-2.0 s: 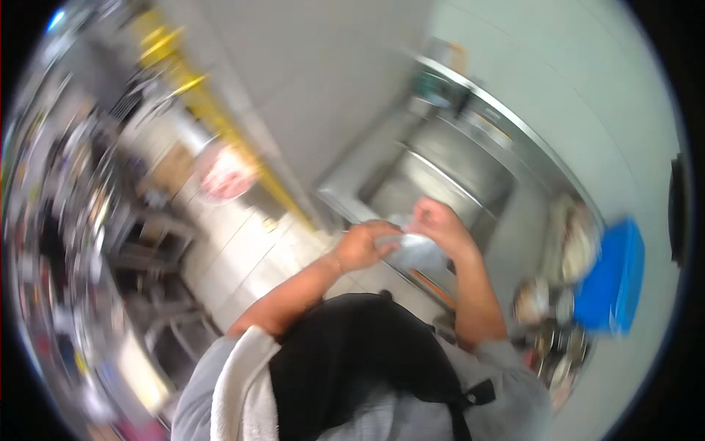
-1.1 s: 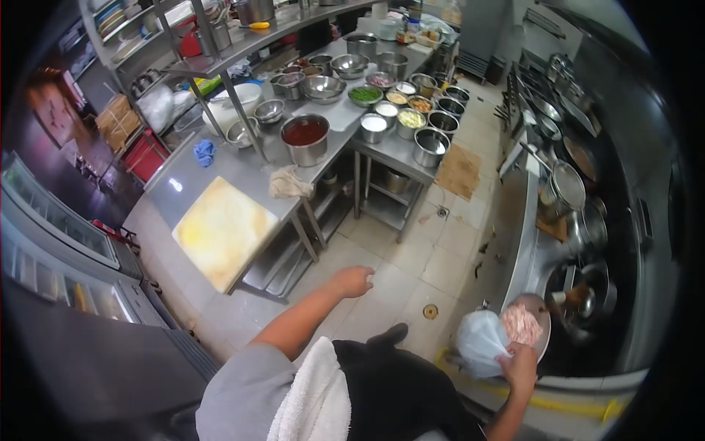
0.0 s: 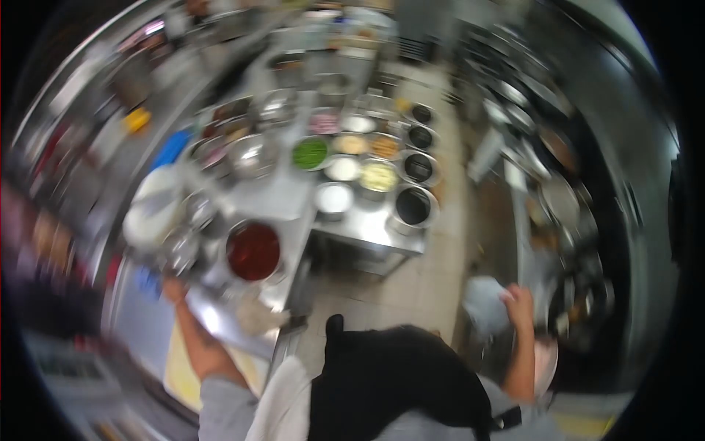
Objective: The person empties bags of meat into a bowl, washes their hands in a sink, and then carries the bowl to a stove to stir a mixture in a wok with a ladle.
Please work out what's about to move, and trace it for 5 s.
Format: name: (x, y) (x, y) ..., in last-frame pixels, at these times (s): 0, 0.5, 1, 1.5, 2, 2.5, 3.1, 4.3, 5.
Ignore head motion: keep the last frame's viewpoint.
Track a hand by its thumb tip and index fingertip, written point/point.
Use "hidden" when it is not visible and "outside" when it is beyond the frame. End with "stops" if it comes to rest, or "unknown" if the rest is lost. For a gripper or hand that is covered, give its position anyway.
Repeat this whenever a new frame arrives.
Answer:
translucent plastic bag with contents: (486, 304) (476, 323) (520, 315) (570, 303) (544, 295) (536, 297) stops
small stainless steel bowl: (180, 251) (285, 277) (440, 293) (547, 288) (547, 287) (551, 295) hidden hidden hidden
left hand: (178, 272)/(171, 265) (193, 243)/(187, 235) (246, 298)/(242, 285) (515, 282)/(511, 284) (526, 291)/(524, 292) (526, 298)/(528, 297) (509, 284)/(502, 286) (502, 136)/(501, 138) (516, 101)/(515, 102)
right hand: (503, 295)/(508, 293) (493, 305)/(498, 307) (547, 301)/(549, 304) (583, 290)/(582, 293) (557, 285)/(561, 284) (540, 308)/(549, 296) (573, 302)/(583, 293) (588, 104)/(590, 106) (518, 159)/(520, 163)

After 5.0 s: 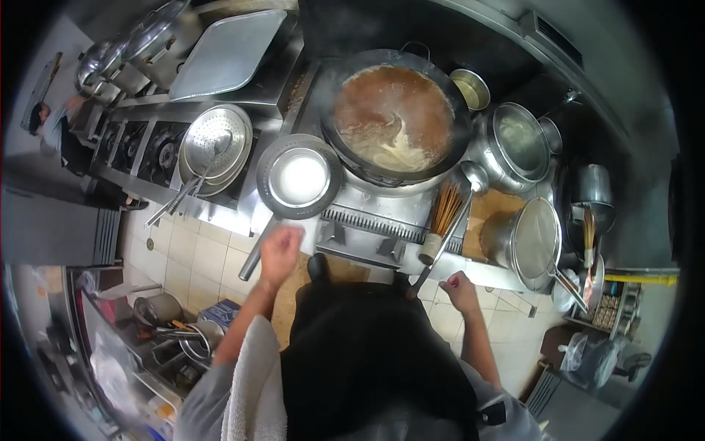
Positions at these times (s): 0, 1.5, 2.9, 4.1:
long steel ladle with wooden grip: (453, 228) (517, 216) (467, 221) (466, 223)
left hand: (297, 228)/(297, 229) (450, 207)/(453, 201) (308, 190)/(303, 156) (304, 179)/(298, 165)
right hand: (441, 282)/(449, 281) (518, 267)/(520, 251) (448, 276)/(464, 255) (445, 279)/(459, 257)

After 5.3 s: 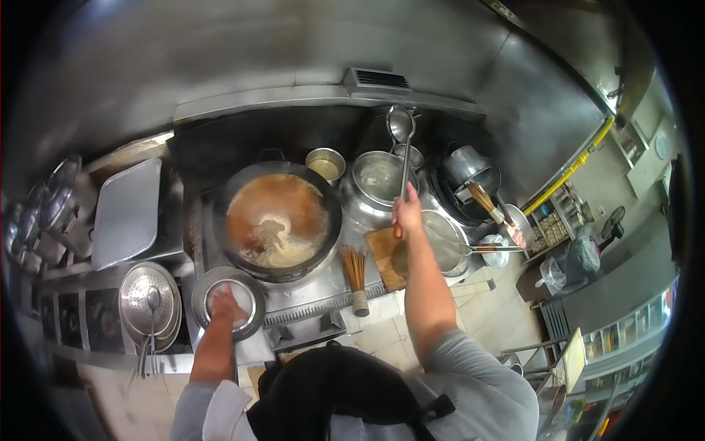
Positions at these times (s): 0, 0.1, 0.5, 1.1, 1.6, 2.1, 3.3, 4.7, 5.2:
long steel ladle with wooden grip: (405, 165) (395, 162) (361, 269) (364, 268) (366, 267) (372, 278) (372, 278) (331, 213) (305, 264)
left hand: (245, 313)/(224, 282) (244, 312)/(227, 284) (233, 302)/(229, 296) (231, 295)/(225, 294) (236, 303)/(225, 287) (239, 305)/(225, 284) (234, 299)/(226, 293) (238, 308)/(225, 291) (241, 315)/(224, 296)
right hand: (396, 199)/(407, 183) (394, 204)/(401, 183) (372, 304)/(381, 280) (319, 294)/(317, 270) (370, 313)/(374, 293) (371, 267)/(374, 252) (364, 237)/(365, 237) (348, 258)/(344, 232) (317, 288)/(312, 276)

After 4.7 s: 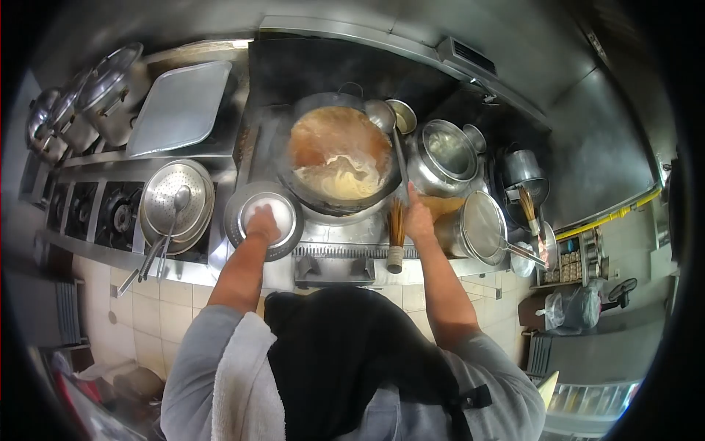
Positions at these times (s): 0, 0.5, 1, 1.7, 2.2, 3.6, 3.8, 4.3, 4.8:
long steel ladle with wooden grip: (400, 161) (367, 199) (400, 169) (386, 189) (379, 200) (363, 200) (369, 196) (403, 163) (371, 194)
right hand: (407, 208)/(412, 182) (380, 225)/(376, 211) (407, 220)/(411, 191) (387, 218)/(391, 194) (384, 225)/(383, 205) (371, 224)/(370, 206) (374, 233)/(374, 208) (412, 215)/(417, 181) (372, 226)/(375, 203)

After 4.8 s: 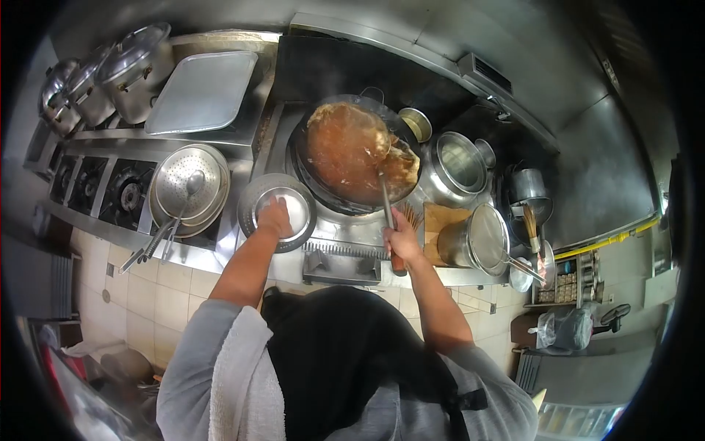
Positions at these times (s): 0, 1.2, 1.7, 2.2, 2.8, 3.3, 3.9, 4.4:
long steel ladle with wooden grip: (386, 196) (415, 188) (469, 202) (471, 213) (432, 243) (422, 240) stops
right hand: (386, 227)/(390, 205) (428, 255)/(434, 220) (463, 212)/(467, 204) (476, 232)/(477, 230) (428, 284)/(438, 263) (416, 278)/(425, 262) stops

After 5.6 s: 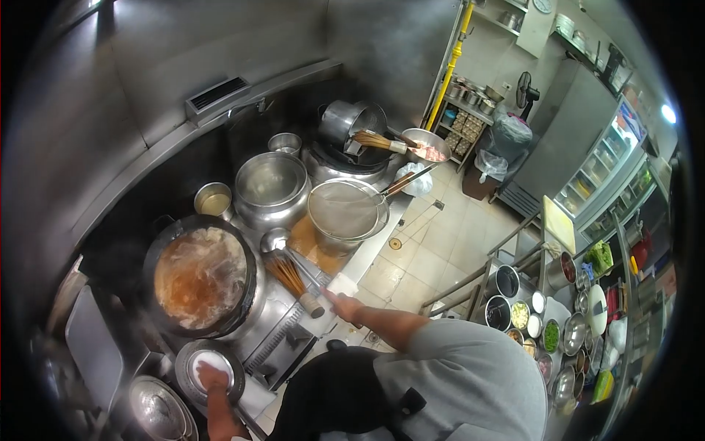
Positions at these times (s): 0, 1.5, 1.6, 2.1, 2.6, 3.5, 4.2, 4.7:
long steel ladle with wooden grip: (306, 272) (300, 274) (300, 275) (300, 278) (294, 281) stops
right hand: (332, 306)/(322, 285) (333, 305)/(325, 283) (335, 305)/(326, 284) (334, 309)/(326, 287) (355, 301)/(348, 281) (358, 295)/(348, 278) (236, 352)/(238, 348) (232, 352)/(234, 352)

